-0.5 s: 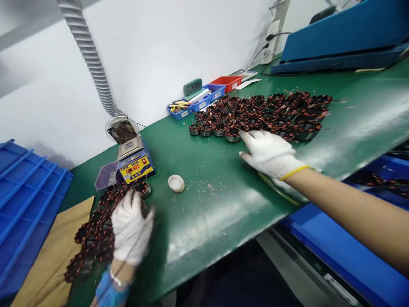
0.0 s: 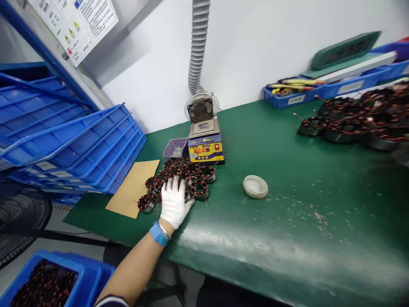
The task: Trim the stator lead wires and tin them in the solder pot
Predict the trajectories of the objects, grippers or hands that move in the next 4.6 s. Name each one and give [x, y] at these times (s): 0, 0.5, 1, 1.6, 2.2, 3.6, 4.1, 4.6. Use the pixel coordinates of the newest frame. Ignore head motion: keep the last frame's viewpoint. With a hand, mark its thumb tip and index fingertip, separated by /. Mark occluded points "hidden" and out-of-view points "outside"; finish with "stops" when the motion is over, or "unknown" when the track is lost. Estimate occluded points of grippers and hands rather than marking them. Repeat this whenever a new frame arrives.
copper-wound stator: [392, 195] [329, 227] [276, 254] [270, 243] [268, 243] [264, 256] [267, 264] [265, 288]
left hand: [191, 196]/[183, 179] [204, 202]/[200, 180] [275, 245]/[265, 243] [271, 239]/[270, 244] [269, 238]/[270, 246] [276, 281]/[277, 274] [271, 270]/[272, 248] outside/[274, 283]

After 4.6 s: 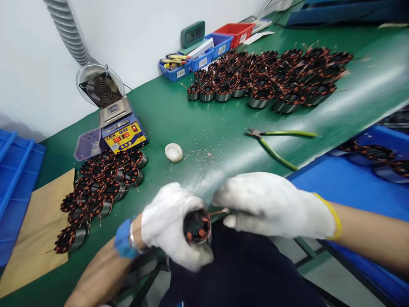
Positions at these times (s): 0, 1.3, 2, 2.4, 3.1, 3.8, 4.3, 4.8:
copper-wound stator: [197, 227] [188, 228] [191, 231] [171, 179] [187, 187] [188, 198] [187, 194] [185, 194]
left hand: [205, 239]/[199, 220] [196, 223]/[204, 222] [204, 229]/[202, 227] [177, 182]/[167, 177] [195, 191]/[177, 186] [193, 209]/[192, 184] [193, 205]/[191, 186] [196, 207]/[184, 190]
right hand: [226, 227]/[215, 212] [232, 221]/[223, 221] unknown

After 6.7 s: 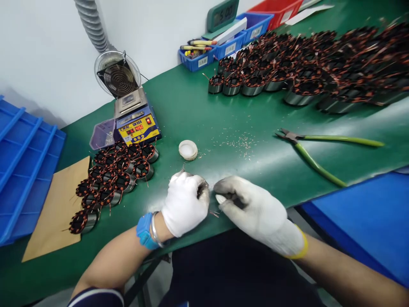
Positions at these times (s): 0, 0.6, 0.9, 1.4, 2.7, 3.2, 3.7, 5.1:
copper-wound stator: [201, 190] [204, 194] [205, 194] [205, 194] [206, 197] [206, 209] [205, 194] [205, 196]
left hand: [201, 187]/[204, 192] [204, 190]/[205, 195] [205, 191]/[205, 195] [206, 191]/[207, 194] [207, 192]/[208, 197] [207, 206]/[210, 202] [205, 191]/[207, 195] [205, 192]/[205, 198]
right hand: [220, 193]/[215, 191] [219, 189]/[212, 187] [214, 188]/[216, 196] [215, 188]/[217, 195] [221, 193]/[215, 193] [228, 214]/[224, 203] [214, 195]/[215, 196] [222, 193]/[213, 192]

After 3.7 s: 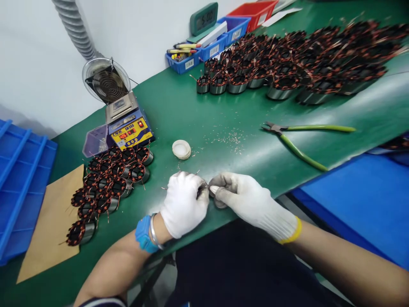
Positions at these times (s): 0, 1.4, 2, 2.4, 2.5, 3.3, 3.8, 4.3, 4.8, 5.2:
copper-wound stator: [201, 192] [201, 193] [201, 193] [202, 192] [201, 192] [191, 189] [194, 193] [197, 200] [197, 194] [199, 194]
left hand: [201, 188]/[203, 192] [201, 189]/[202, 196] [202, 190]/[202, 194] [201, 189]/[202, 194] [202, 190]/[202, 194] [197, 201]/[194, 169] [194, 204]/[193, 187] [197, 196]/[203, 198] [196, 191]/[199, 193] [199, 192]/[200, 195]
right hand: [210, 191]/[211, 192] [217, 189]/[209, 189] [216, 189]/[213, 192] [216, 189]/[213, 189] [214, 191]/[215, 194] [205, 200]/[204, 195] [222, 180]/[218, 182] [214, 196]/[208, 195] [213, 195]/[208, 195] [209, 191]/[210, 199]

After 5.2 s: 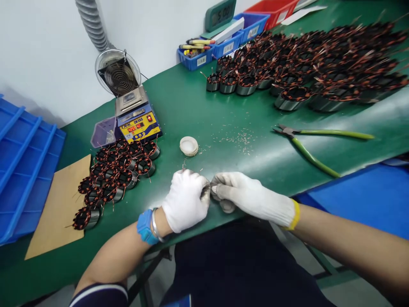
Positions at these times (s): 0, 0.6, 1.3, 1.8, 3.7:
green-handled cutting pliers: [296, 136] [296, 136] [296, 136] [296, 136] [254, 184]
copper-wound stator: [204, 191] [205, 193] [206, 193] [206, 193] [202, 183]
left hand: [204, 189]/[205, 192] [206, 189]/[207, 193] [206, 190]/[207, 193] [206, 190]/[207, 195] [201, 179]/[203, 183]
right hand: [214, 188]/[214, 196] [219, 189]/[213, 188] [219, 192]/[213, 193] [216, 191]/[217, 197] [250, 196]/[238, 188]

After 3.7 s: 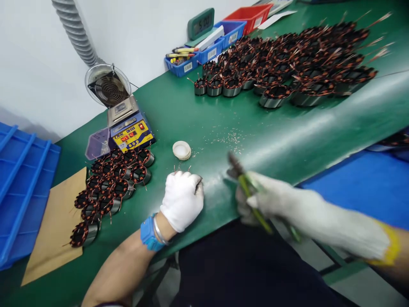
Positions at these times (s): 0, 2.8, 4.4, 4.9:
green-handled cutting pliers: [247, 183] hidden [226, 195] [221, 194]
copper-wound stator: [197, 186] [199, 210] [190, 185] [191, 185]
left hand: [196, 183]/[198, 186] [204, 211]/[198, 215] [195, 185]/[196, 191] [193, 184]/[196, 191]

